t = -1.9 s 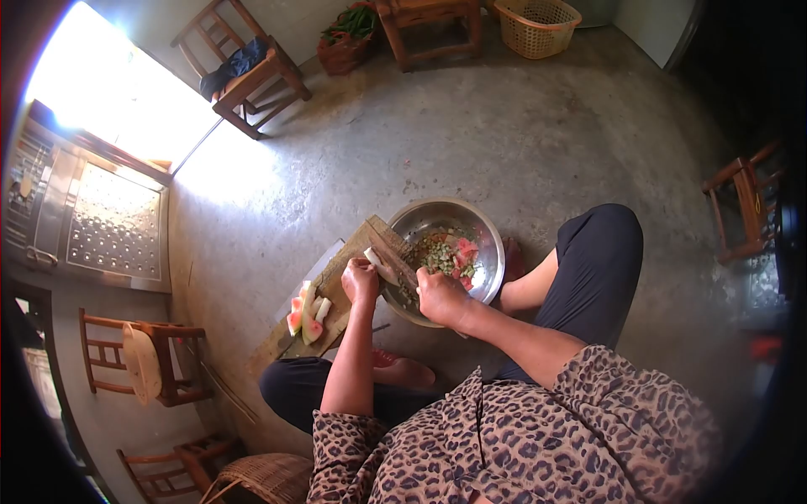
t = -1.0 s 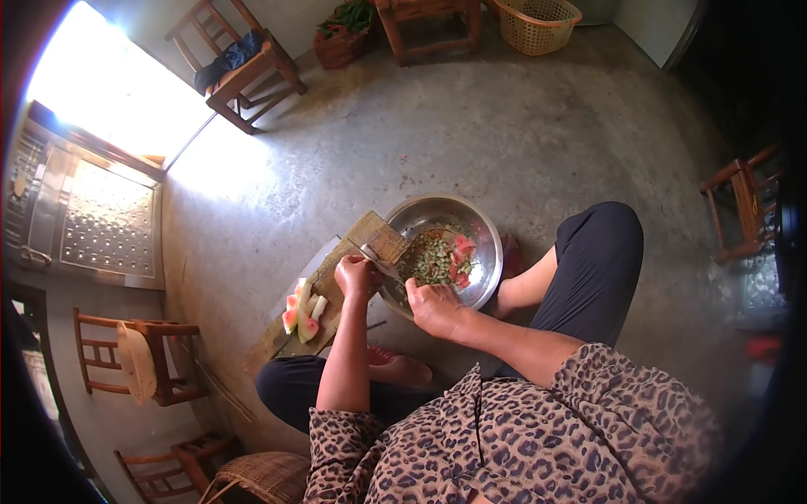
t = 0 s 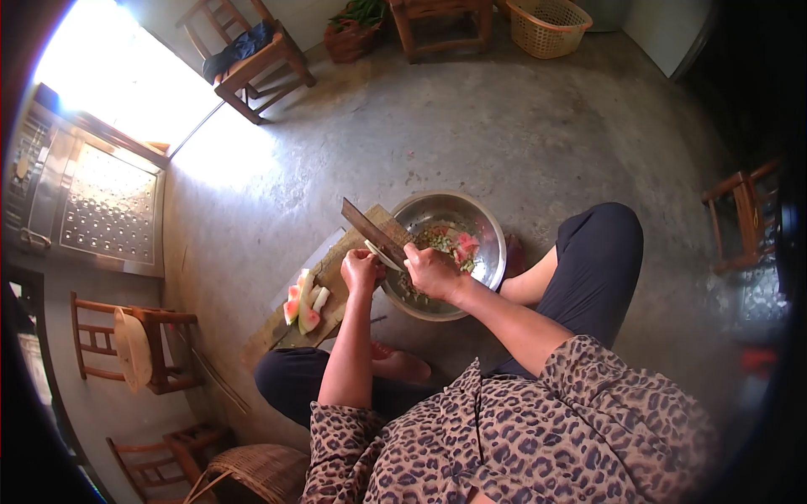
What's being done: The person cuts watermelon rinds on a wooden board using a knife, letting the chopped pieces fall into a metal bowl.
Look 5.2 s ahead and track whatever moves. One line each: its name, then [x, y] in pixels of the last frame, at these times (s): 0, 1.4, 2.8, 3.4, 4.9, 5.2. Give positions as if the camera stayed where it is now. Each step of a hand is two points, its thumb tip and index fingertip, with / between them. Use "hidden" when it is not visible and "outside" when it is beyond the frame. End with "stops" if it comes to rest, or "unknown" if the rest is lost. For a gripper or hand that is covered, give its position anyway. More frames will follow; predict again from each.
cleaver knife: [377, 236] [391, 247] [399, 248] [401, 235] [400, 251] [394, 236]
left hand: [374, 254]/[372, 256] [383, 251]/[381, 245] stops
right hand: [411, 263]/[413, 257] [431, 282]/[431, 272] [434, 286]/[431, 275] [431, 277]/[431, 261] [433, 289]/[431, 271] [423, 269]/[423, 259]

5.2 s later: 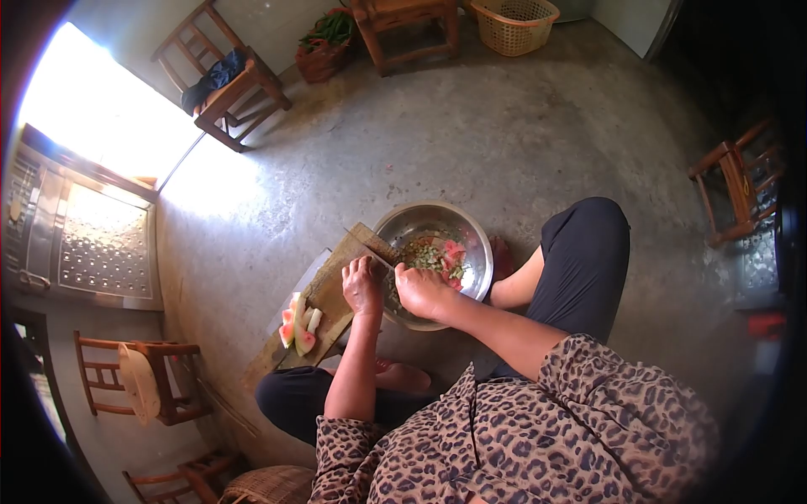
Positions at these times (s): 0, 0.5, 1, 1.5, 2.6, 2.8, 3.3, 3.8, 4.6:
cleaver knife: [375, 252] [382, 270] [371, 252] [380, 268] [374, 259] [371, 268] [366, 259] stops
right hand: [407, 282]/[406, 272] [418, 302]/[419, 290] [402, 284]/[405, 275] [416, 302]/[414, 285] [408, 300]/[407, 281] [409, 305]/[405, 285] [397, 291]/[398, 281] [405, 294]/[403, 275] [396, 287]/[397, 273]

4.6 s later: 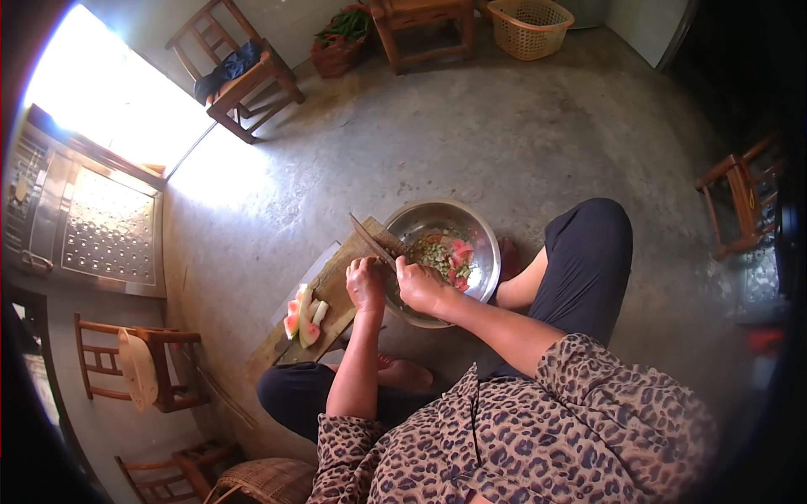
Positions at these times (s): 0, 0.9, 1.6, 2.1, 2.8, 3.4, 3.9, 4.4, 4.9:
cleaver knife: [377, 244] [372, 247] [377, 266] [360, 241] [365, 260] [355, 246] [365, 252] [364, 261] [361, 250]
right hand: [405, 280]/[406, 266] [400, 282]/[401, 271] [411, 303]/[411, 285] [386, 271]/[386, 256] [400, 294]/[403, 287] [389, 277]/[390, 271] [398, 287]/[403, 282] [399, 299]/[401, 290] [394, 286]/[395, 276]

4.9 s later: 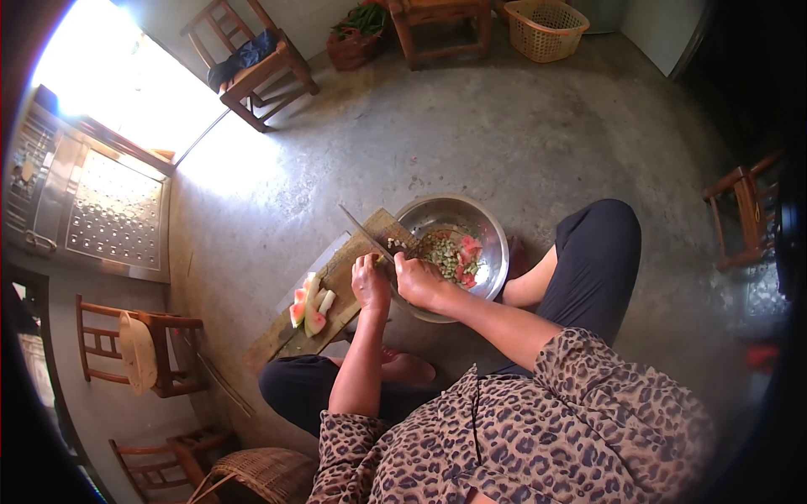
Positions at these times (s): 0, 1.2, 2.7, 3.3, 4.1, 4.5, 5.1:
cleaver knife: [372, 238] [372, 237] [375, 249] [370, 249] [372, 247] [381, 241] [373, 259]
right hand: [403, 276]/[405, 266] [401, 272]/[403, 261] [407, 284]/[410, 278] [402, 288]/[404, 277] [404, 283]/[404, 274] [412, 284]/[414, 273] [410, 300]/[409, 288]

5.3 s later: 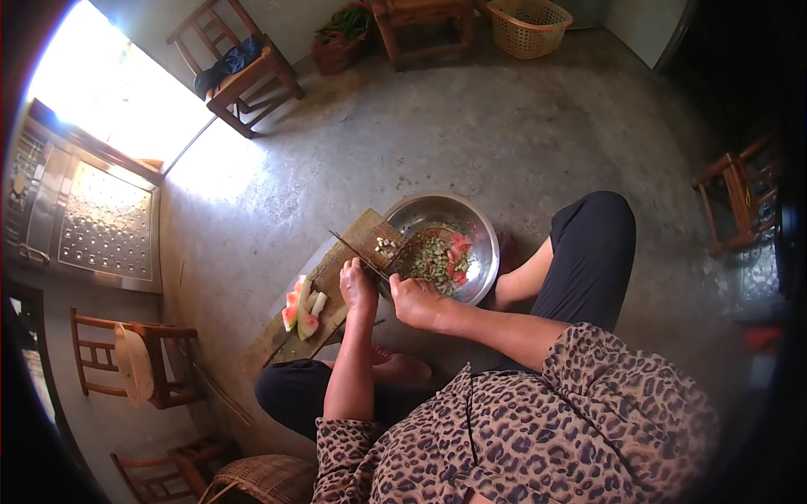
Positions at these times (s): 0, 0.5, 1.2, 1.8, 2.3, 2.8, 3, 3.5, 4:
cleaver knife: [363, 257] [352, 245] [361, 254] [353, 247] [360, 253] [358, 254] [354, 249] [363, 251] [356, 259]
right hand: [402, 298]/[401, 285] [388, 283]/[387, 271] [398, 294]/[400, 285] [385, 283]/[386, 274] [394, 288]/[396, 281] [392, 289]/[393, 282] [387, 286]/[387, 279] [394, 282]/[396, 277] [389, 294]/[391, 285]

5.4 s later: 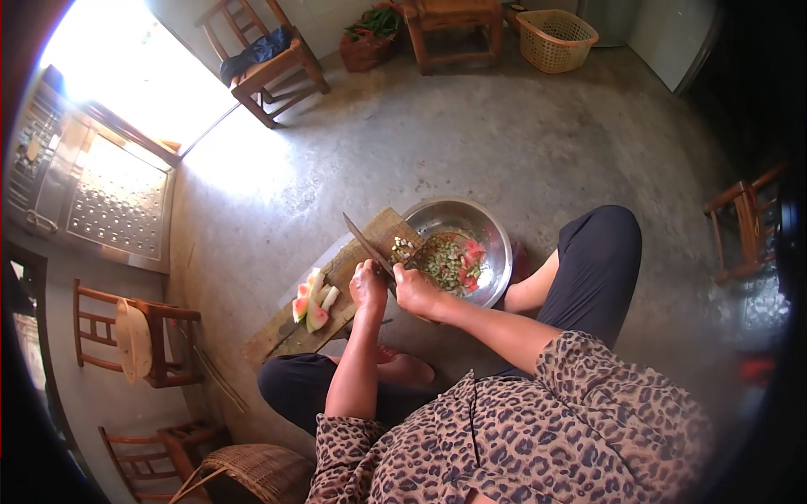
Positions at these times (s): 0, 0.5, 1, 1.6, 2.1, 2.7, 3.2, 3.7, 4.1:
right hand: [401, 282]/[403, 276] [408, 289]/[409, 283] [399, 285]/[401, 275] [407, 293]/[408, 286] [401, 285]/[403, 276] [401, 297]/[404, 289] [400, 287]/[404, 280] [401, 298]/[402, 287] [405, 288]/[406, 281]

